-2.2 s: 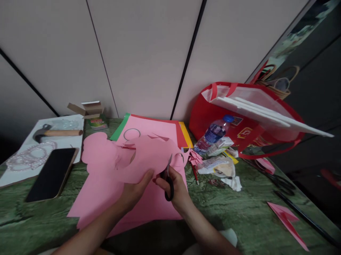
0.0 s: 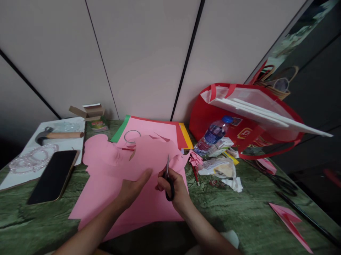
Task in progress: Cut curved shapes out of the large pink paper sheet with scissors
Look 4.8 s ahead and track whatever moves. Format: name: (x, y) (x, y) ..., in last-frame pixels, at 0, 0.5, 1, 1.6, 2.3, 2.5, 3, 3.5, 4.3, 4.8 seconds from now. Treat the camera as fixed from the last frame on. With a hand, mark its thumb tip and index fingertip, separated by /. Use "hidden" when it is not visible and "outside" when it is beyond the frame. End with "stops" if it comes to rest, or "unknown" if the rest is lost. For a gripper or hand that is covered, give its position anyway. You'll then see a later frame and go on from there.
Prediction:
left hand: (148, 167)/(145, 157) (147, 167)/(146, 157) (147, 166)/(144, 154) (146, 164)/(142, 153) (145, 165)/(147, 160) (158, 176)/(160, 189) (152, 171)/(150, 171) (152, 171)/(147, 163) (151, 170)/(152, 170) (150, 170)/(150, 168)

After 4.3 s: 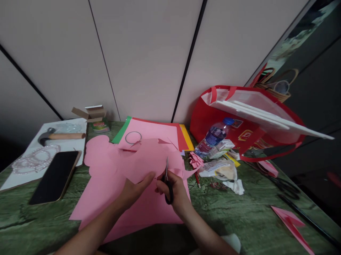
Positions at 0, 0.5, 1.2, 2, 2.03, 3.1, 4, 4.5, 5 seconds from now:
left hand: (152, 171)/(153, 171) (151, 171)/(151, 169) (150, 170)/(150, 167) (151, 172)/(150, 175) (152, 172)/(150, 174) (152, 174)/(150, 177) (152, 173)/(151, 179) (153, 173)/(153, 186) (152, 172)/(153, 182)
right hand: (154, 181)/(159, 181) (156, 180)/(159, 183) (156, 181)/(160, 185) (152, 186)/(154, 184) (152, 187)/(154, 184) (150, 190)/(158, 187) (150, 187)/(155, 184) stops

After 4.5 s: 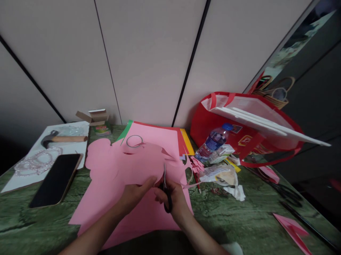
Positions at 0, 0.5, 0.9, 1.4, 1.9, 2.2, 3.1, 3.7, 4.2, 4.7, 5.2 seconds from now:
left hand: (154, 177)/(154, 190) (154, 176)/(154, 186) (151, 173)/(149, 179) (153, 176)/(152, 186) (156, 179)/(155, 174) (156, 179)/(156, 179) (157, 181)/(155, 178) (156, 180)/(156, 181) (158, 179)/(158, 189) (158, 178)/(159, 186) (156, 178)/(154, 187)
right hand: (151, 191)/(158, 190) (153, 190)/(157, 190) (153, 190)/(157, 191) (150, 196)/(153, 192) (151, 195)/(156, 190) (150, 197)/(156, 190) (149, 198)/(156, 190) (149, 196)/(155, 191) (150, 193)/(156, 191) (150, 194)/(156, 192) (152, 192)/(155, 192)

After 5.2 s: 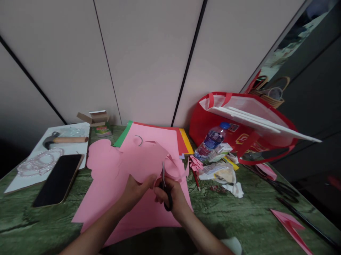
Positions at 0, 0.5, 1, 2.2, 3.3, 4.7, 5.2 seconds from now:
left hand: (156, 175)/(154, 184) (154, 175)/(151, 184) (154, 174)/(153, 175) (156, 175)/(156, 176) (153, 175)/(151, 182) (157, 176)/(155, 171) (157, 177)/(157, 171)

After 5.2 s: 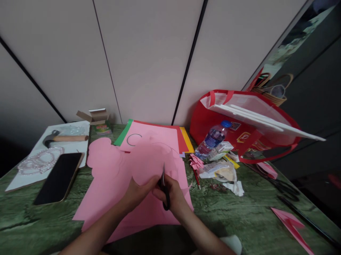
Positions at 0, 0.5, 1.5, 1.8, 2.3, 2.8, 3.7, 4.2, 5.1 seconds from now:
left hand: (158, 175)/(157, 169) (158, 175)/(156, 169) (157, 173)/(157, 178) (156, 173)/(156, 176) (154, 173)/(154, 173) (152, 172)/(151, 174) (156, 174)/(157, 175) (157, 175)/(156, 174) unknown

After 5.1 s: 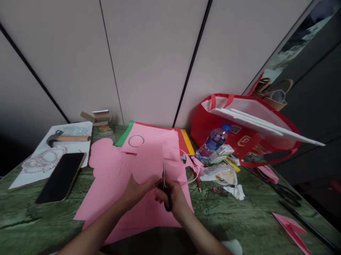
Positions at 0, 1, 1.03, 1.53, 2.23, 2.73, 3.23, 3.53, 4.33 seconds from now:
pink paper piece with curved edges: hidden (150, 159) (150, 159) (151, 162) (152, 163) (152, 163) (152, 162) (152, 162) (156, 163)

